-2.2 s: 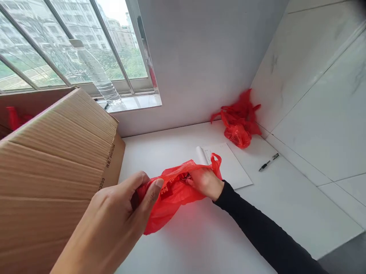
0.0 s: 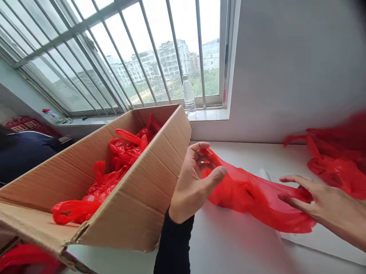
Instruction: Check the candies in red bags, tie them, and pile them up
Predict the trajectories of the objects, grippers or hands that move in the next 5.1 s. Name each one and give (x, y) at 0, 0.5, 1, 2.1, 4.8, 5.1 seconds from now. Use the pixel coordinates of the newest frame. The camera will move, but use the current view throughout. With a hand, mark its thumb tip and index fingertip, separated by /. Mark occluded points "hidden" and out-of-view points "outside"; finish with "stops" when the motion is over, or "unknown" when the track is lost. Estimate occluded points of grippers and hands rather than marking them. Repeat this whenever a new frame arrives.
red plastic bag of candies: (252, 196) (256, 205) (271, 218) (248, 207) hidden hidden
red plastic bag of candies: (340, 172) (340, 172) (340, 172) (340, 172) (340, 172) (341, 160)
left hand: (223, 165)/(211, 148) (211, 157)/(217, 161) (296, 223)/(289, 192) (250, 184)/(257, 182) unknown

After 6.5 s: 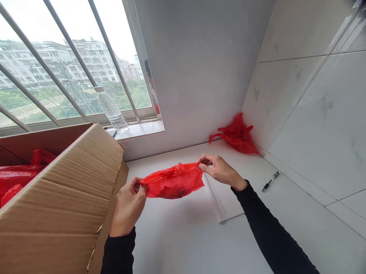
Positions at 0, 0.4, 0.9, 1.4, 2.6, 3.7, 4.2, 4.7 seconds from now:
red plastic bag of candies: (172, 182) (179, 184) (176, 183) (174, 192) (182, 194) (181, 201) stops
left hand: (148, 182)/(149, 184) (169, 185)/(173, 175) (157, 180)/(155, 186) (156, 178)/(153, 189) (169, 193)/(171, 192) (166, 213)/(169, 194) unknown
right hand: (197, 166)/(197, 168) (184, 184)/(184, 173) (199, 167)/(199, 169) (197, 171)/(196, 172) (187, 189)/(185, 189) (185, 197)/(175, 188) (181, 186)/(183, 194) (190, 189)/(188, 193)

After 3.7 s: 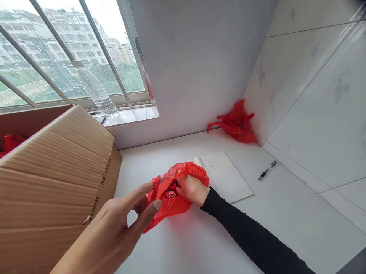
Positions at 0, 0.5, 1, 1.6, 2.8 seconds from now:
red plastic bag of candies: (174, 192) (172, 193) (173, 192) (173, 192) (170, 201)
right hand: (180, 187)/(170, 178) (176, 176)/(178, 184) (185, 178)/(183, 183) (200, 160)/(198, 138) (212, 173)/(206, 163)

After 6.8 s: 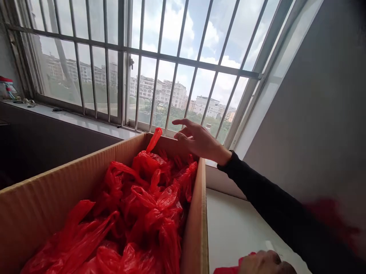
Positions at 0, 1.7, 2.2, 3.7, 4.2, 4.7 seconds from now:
red plastic bag of candies: (230, 269) outside outside (315, 212) hidden hidden
left hand: outside outside (305, 253)/(308, 255) unknown
right hand: (177, 137)/(172, 126) (338, 254)/(307, 238) (324, 266)/(309, 256) (326, 190)/(310, 188) (294, 150)/(279, 139) outside

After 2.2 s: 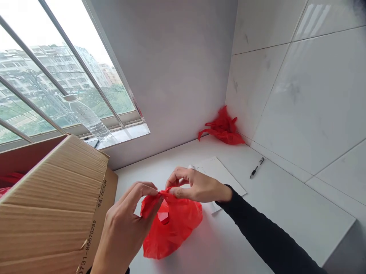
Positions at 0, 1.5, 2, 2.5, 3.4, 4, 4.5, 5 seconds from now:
red plastic bag of candies: (170, 223) (125, 173) hidden hidden hidden hidden hidden hidden
black and clear pen: (257, 168) hidden hidden (253, 170) (240, 174) (214, 178) stops
left hand: (158, 197)/(156, 199) outside/(204, 265) unknown
right hand: (169, 197)/(165, 194) (111, 149)/(122, 148) (74, 113)/(87, 101) (248, 168)/(250, 165) (226, 183)/(224, 185) (205, 189)/(204, 190) (205, 193)/(203, 194) (205, 192)/(203, 193)

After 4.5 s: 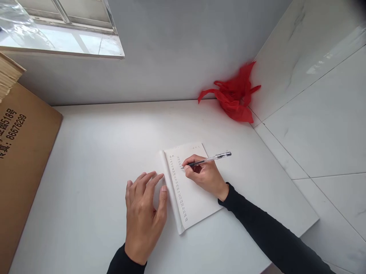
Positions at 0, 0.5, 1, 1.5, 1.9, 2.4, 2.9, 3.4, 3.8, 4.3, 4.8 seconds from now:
black and clear pen: (206, 160) (207, 161) (206, 160) (208, 160) (204, 165) (208, 164) (212, 166) (212, 165) (211, 165) (214, 163) (211, 164)
right hand: (187, 169)/(184, 170) (188, 169)/(183, 169) (188, 168)/(183, 168) (188, 167)/(187, 165) (189, 161)/(183, 156) (190, 160)/(185, 160) (192, 165)/(191, 170) (193, 166)/(192, 171) (193, 165)/(192, 171) (191, 164)/(188, 168) (189, 168)/(189, 170)

